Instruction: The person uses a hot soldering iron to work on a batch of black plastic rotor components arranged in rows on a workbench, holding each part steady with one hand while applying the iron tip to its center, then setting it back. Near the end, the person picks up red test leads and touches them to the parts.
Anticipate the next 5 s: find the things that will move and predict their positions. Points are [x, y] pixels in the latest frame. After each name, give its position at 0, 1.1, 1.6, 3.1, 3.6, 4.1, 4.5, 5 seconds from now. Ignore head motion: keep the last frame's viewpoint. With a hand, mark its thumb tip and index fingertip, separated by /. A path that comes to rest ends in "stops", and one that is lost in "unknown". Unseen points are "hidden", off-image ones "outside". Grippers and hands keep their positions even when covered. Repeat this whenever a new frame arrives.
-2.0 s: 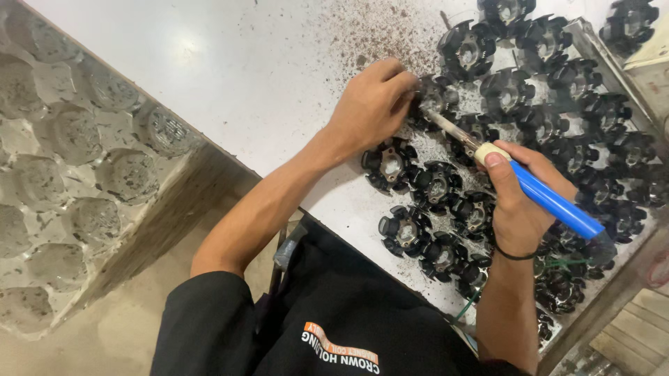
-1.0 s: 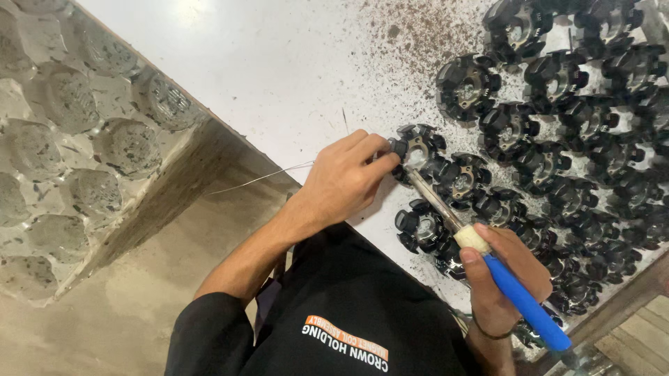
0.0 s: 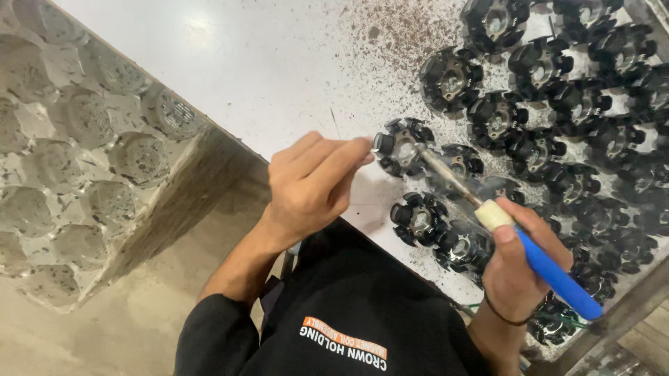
blue-handled soldering iron: [495, 218] [540, 122] [588, 207] outside stops
thin solder wire: hidden [295, 141] [285, 142] [441, 306] [466, 318] [495, 333] [524, 347] outside
left hand: [353, 156]/[367, 142] [418, 84]/[431, 73] [396, 64]/[408, 54] [436, 304]/[437, 303] [370, 221]/[368, 224] [416, 234]/[415, 237] [519, 331]/[518, 332] outside
right hand: [507, 224]/[513, 204] [536, 127]/[543, 105] [584, 215]/[596, 196] outside outside outside outside outside

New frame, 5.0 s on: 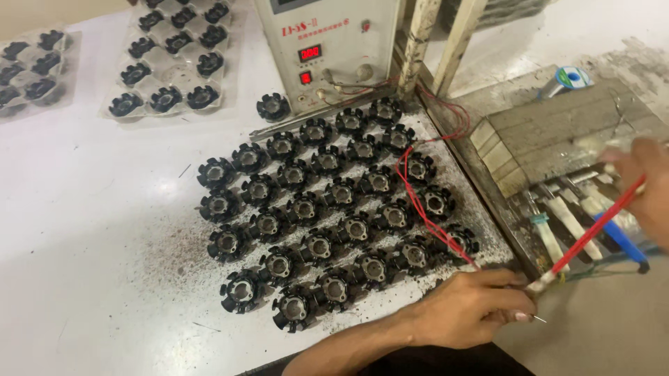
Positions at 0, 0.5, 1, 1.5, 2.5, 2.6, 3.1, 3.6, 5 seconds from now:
red test leads with white probes: [554, 269] [602, 225] [527, 259] [501, 259] [461, 179] [452, 177] [439, 144] [442, 120] [389, 147]
left hand: [520, 316]/[531, 314] [226, 329]/[234, 323] [155, 335]/[158, 330] [148, 347]/[151, 342] [149, 354]/[151, 350] [150, 350]/[153, 346] [143, 358]/[145, 358] [147, 362]/[148, 358] [153, 359]/[153, 358]
right hand: [598, 179]/[611, 152] [596, 229]/[600, 210] [499, 256]/[500, 252] [481, 254]/[484, 247] [443, 173]/[447, 169] [435, 167]/[442, 166] [418, 138]/[426, 134] [416, 113]/[421, 111] [381, 142]/[387, 137]

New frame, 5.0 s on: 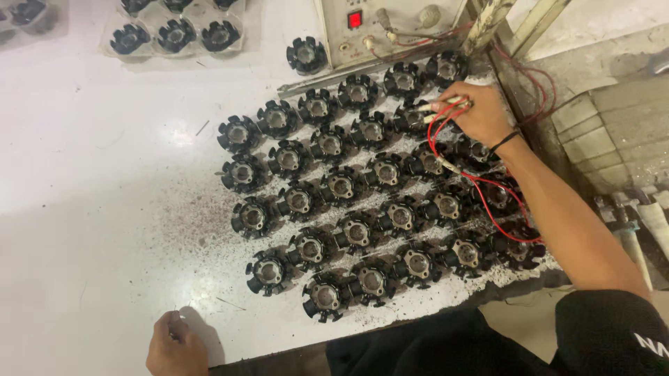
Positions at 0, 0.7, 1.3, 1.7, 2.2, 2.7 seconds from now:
red test leads with white probes: [444, 113] [443, 117] [452, 162] [499, 212] [511, 253] [504, 264]
right hand: [432, 105]/[440, 98] [430, 109]/[437, 104] [453, 155]/[455, 145] [479, 205]/[484, 197] [489, 245]/[492, 235] [493, 260]/[492, 249]

